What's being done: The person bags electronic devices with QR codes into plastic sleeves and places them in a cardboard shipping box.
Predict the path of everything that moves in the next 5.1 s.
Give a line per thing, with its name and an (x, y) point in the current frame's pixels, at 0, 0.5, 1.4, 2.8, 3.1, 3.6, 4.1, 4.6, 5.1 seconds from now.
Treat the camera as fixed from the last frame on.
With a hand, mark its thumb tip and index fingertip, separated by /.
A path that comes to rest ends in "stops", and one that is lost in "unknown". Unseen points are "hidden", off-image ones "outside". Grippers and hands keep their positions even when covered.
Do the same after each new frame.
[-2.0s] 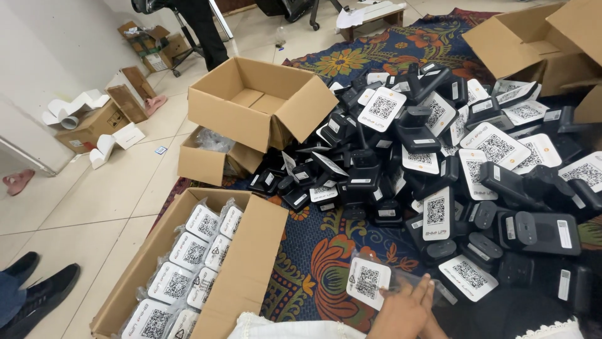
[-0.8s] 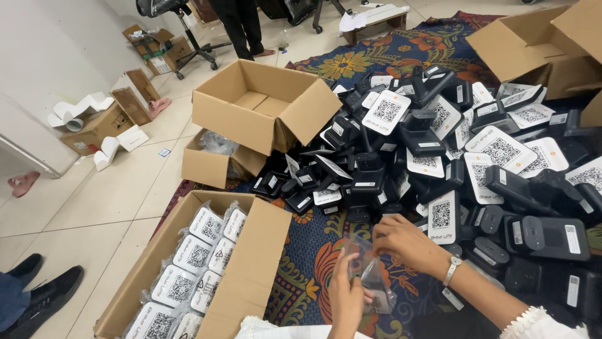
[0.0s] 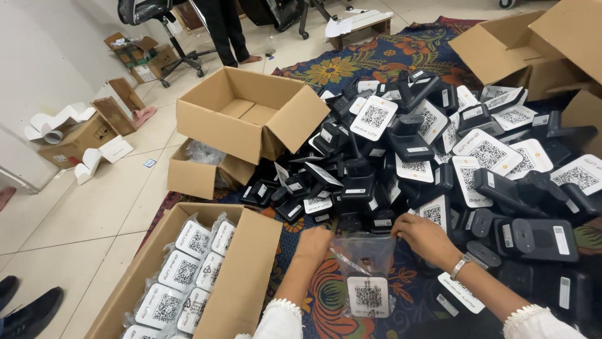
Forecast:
black device with white QR plate: (368, 295) (370, 296) (375, 307) (301, 284) (217, 297) outside outside outside outside
clear plastic sleeve: (366, 274) (366, 279) (375, 299) (301, 284) (217, 295) outside outside outside outside
left hand: (328, 247)/(327, 245) (346, 260)/(337, 250) (359, 267)/(353, 260) (296, 301)/(285, 293) (218, 319)/(212, 310) outside outside outside outside
right hand: (399, 237)/(395, 234) (385, 260)/(382, 247) (371, 274)/(368, 275) (320, 278)/(315, 265) (234, 285)/(228, 271) (147, 326)/(141, 319) (151, 324)/(138, 314) outside outside

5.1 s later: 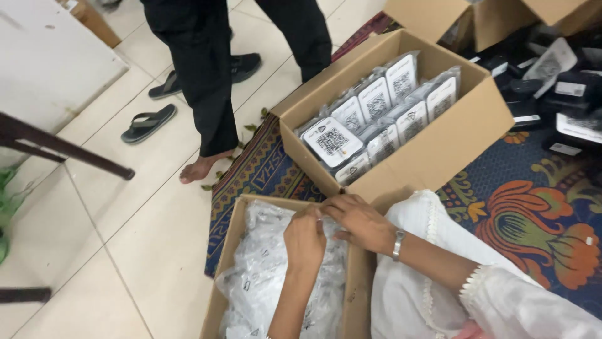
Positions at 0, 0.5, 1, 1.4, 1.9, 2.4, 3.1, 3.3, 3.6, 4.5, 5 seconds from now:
black device with white QR plate: outside outside outside outside outside outside outside outside outside outside (540, 253)
clear plastic sleeve: (329, 226) (343, 213) (550, 228) outside outside (586, 264) (566, 259) (577, 254) (545, 235) (527, 210) (521, 207)
left hand: (317, 223)/(317, 217) (341, 211)/(321, 190) (508, 196)/(510, 188) (580, 217)/(563, 219) (558, 220)/(553, 228) (529, 196)/(535, 201) (537, 196)/(514, 186) (576, 227)/(552, 196) (584, 270)/(579, 256) (527, 223)/(550, 217) (519, 211)/(535, 196)
right hand: (337, 236)/(323, 212) (349, 204)/(347, 195) outside outside outside outside (593, 292)/outside (567, 287)/outside (529, 284)/(597, 243) outside (531, 252)/(556, 246)

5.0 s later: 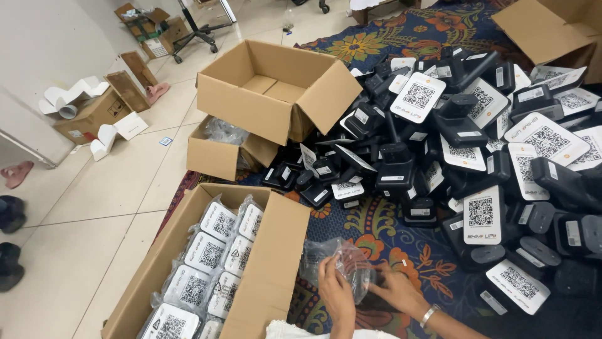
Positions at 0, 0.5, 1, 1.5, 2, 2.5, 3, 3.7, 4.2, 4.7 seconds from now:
black device with white QR plate: (374, 285) (385, 275) (427, 271) (408, 282) (393, 278) (385, 295) (399, 306) (392, 297) (391, 302) (391, 303)
clear plastic sleeve: (335, 267) (335, 266) (345, 272) (368, 267) (389, 276) (393, 287) (402, 296) (391, 277) (392, 287) (393, 291)
left hand: (336, 271)/(336, 254) (348, 270)/(344, 255) (354, 273)/(354, 254) (365, 267)/(376, 243) (435, 311)/(443, 285) (439, 298)/(453, 268) (382, 271)/(396, 249) (360, 256)/(345, 238) (372, 260)/(377, 259) (376, 257)/(373, 251)
right hand: (370, 289)/(381, 270) (390, 302)/(396, 271) (445, 281)/(438, 275) (430, 285)/(419, 278) (417, 292)/(411, 285) (394, 274)/(385, 266) (428, 270)/(400, 268) (425, 257)/(426, 238) (401, 262)/(395, 260) (391, 263)/(388, 258)

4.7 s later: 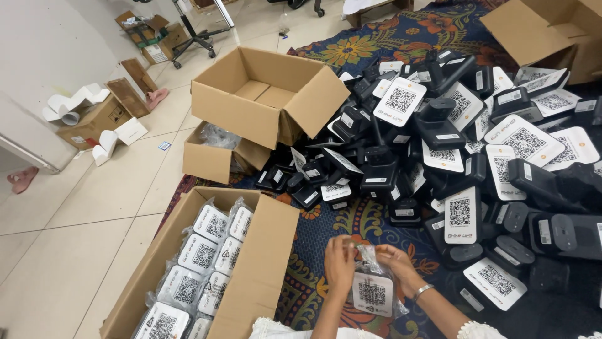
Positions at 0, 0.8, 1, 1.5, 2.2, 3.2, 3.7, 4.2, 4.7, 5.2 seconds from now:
black device with white QR plate: (373, 293) (373, 267) (351, 253) (218, 257) (178, 282) (165, 284) stops
clear plastic sleeve: (374, 282) (373, 267) (354, 255) (218, 257) (178, 282) (165, 284) stops
left hand: (358, 250)/(356, 244) (361, 258)/(351, 253) (338, 257)/(340, 254) (216, 273)/(199, 270) (182, 298)/(153, 297) outside outside outside outside outside
right hand: (375, 256)/(373, 252) (401, 255)/(398, 258) (375, 254)/(373, 259) (229, 254)/(227, 241) (198, 268)/(193, 256) (191, 320)/(178, 306) outside outside outside outside

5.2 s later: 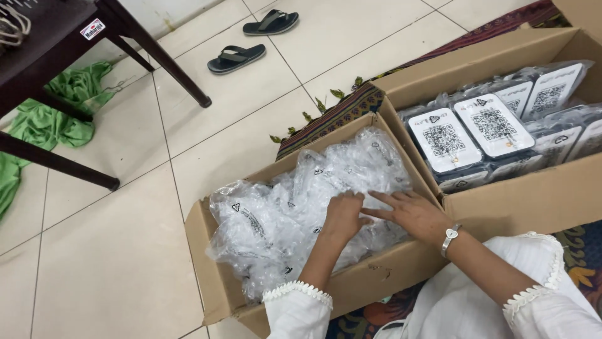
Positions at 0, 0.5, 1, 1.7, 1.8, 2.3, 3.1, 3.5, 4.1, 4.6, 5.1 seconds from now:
clear plastic sleeve: hidden (372, 202) outside outside outside outside outside outside outside outside outside
left hand: (367, 218)/(364, 200) (361, 189)/(358, 187) outside outside outside outside outside outside outside outside (578, 290)/outside
right hand: (399, 214)/(369, 203) (397, 221)/(388, 189) outside outside outside outside outside outside outside outside outside

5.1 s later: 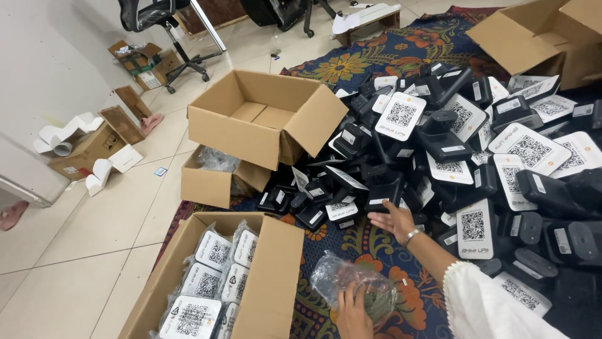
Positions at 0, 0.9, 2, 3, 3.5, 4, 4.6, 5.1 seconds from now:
black device with white QR plate: (383, 195) (401, 274) (400, 302) (369, 303) (368, 308) (366, 298) (378, 311) (382, 317)
clear plastic sleeve: (352, 285) (338, 278) (350, 280) (374, 296) (374, 297) (369, 281) (376, 291) (380, 305)
left hand: (359, 311)/(363, 287) (347, 299)/(347, 278) (361, 300)/(369, 272) (397, 287)/(379, 263) (350, 256)/(351, 252) (338, 262)/(320, 245) (356, 275)/(364, 274) (364, 285)/(363, 277)
right hand: (386, 203)/(382, 209) (420, 285)/(424, 276) (423, 312)/(424, 297) (387, 275)/(384, 271) (412, 294)/(405, 283) (404, 253)/(410, 234) (393, 270)/(382, 272) (373, 279)/(365, 272)

